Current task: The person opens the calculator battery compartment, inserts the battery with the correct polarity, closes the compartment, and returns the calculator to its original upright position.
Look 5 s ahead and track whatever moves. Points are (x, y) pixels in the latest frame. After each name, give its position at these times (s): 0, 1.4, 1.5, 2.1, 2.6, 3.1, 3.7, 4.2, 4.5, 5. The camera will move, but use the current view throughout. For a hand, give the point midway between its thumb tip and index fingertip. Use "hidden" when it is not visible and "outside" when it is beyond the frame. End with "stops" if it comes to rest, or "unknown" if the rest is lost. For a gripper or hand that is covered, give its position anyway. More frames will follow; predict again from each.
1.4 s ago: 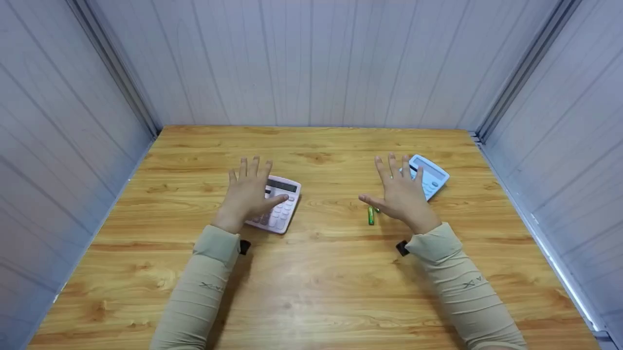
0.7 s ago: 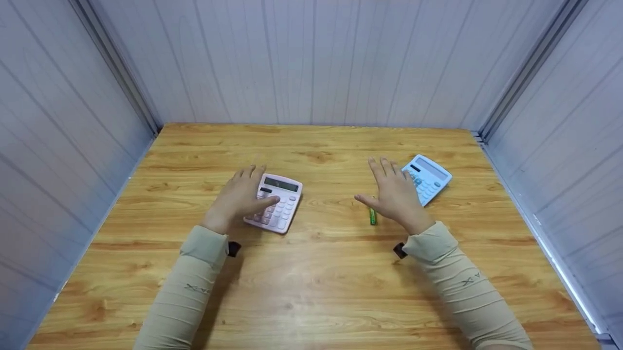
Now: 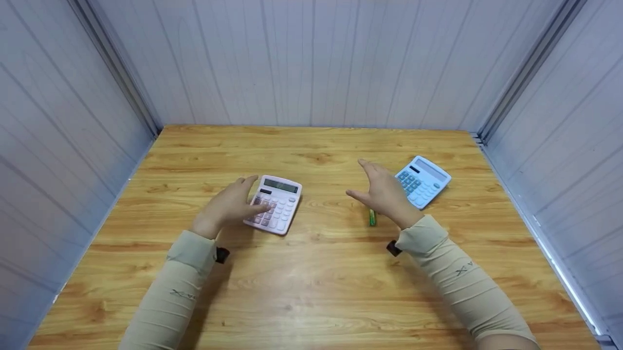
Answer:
pink calculator: (274, 204) (274, 204) (274, 204) (274, 204) (274, 204) (274, 205) (274, 204) (279, 197) (285, 190) (298, 182)
left hand: (260, 189) (248, 204) (248, 206) (249, 209) (250, 213) (249, 216) (249, 216) (254, 207) (260, 199) (271, 189)
right hand: (349, 175) (318, 178) (316, 178) (307, 182) (299, 184) (294, 187) (292, 188) (299, 182) (305, 176) (319, 170)

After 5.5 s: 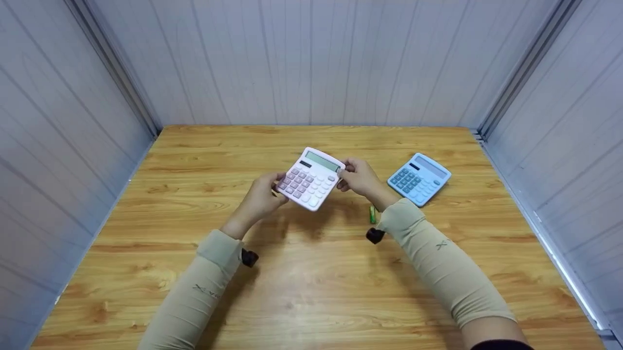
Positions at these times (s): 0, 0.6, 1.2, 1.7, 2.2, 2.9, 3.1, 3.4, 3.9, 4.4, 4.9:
pink calculator: (311, 179) (321, 182) (330, 183) (336, 183) (332, 182) stops
left hand: (284, 186) (296, 190) (310, 189) (315, 188) (313, 185) (313, 181) (313, 180) stops
right hand: (333, 168) (344, 171) (351, 172) (352, 175) (356, 168) stops

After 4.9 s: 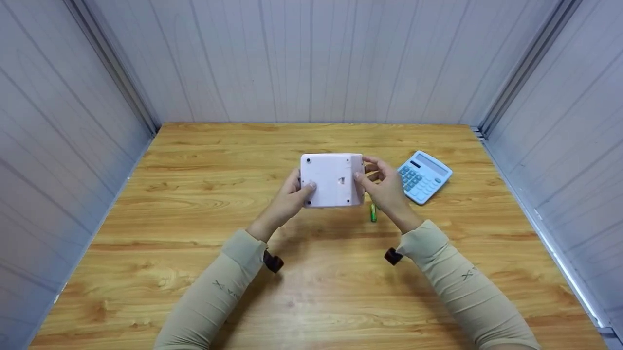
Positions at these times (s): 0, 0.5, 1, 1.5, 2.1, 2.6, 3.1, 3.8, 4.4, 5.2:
pink calculator: (332, 180) (332, 180) (332, 181) (334, 182) (333, 183) (334, 184) (334, 183) (330, 183) (323, 181) (319, 180)
pink battery cover: (348, 181) (349, 182) (350, 181) (351, 182) (355, 183) (356, 183) (355, 182) (354, 183) (365, 193) (360, 215)
right hand: (355, 164) (349, 166) (346, 167) (348, 169) (349, 171) (349, 175) (348, 178) (350, 176) (357, 190) (353, 214)

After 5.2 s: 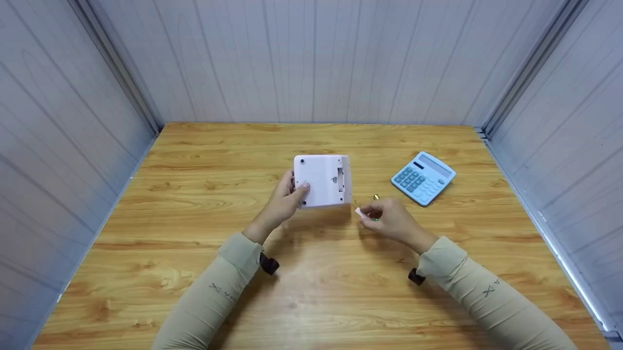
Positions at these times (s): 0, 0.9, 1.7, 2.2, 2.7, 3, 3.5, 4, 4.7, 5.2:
pink battery cover: (363, 216) (357, 238) stops
right hand: (356, 215) (351, 238) (349, 240) (353, 229) (360, 211) (366, 199) (374, 190) (378, 192) (377, 199) (378, 203)

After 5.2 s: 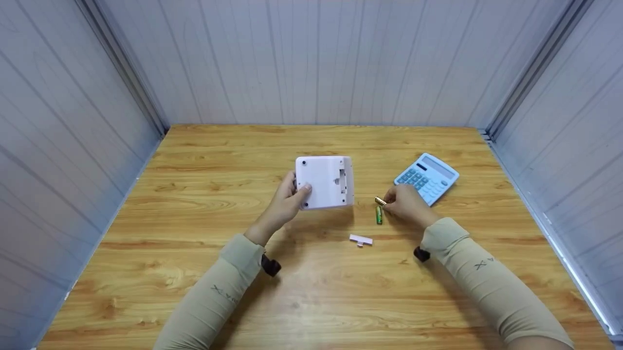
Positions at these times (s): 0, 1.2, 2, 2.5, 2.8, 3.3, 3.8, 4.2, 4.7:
green and gold battery: (382, 202) (383, 187) (380, 185) (379, 182) (375, 182) (367, 185) (357, 183) (353, 184) (353, 186)
right hand: (380, 204) (383, 189) (377, 188) (374, 181) (371, 180) (362, 178) (355, 176) stops

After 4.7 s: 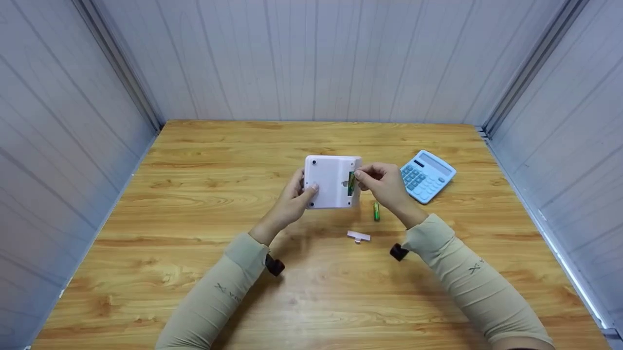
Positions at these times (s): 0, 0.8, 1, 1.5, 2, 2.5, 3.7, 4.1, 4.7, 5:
right hand: (352, 172) (354, 171) (352, 172) (352, 173) (354, 175) (354, 190) (353, 232) stops

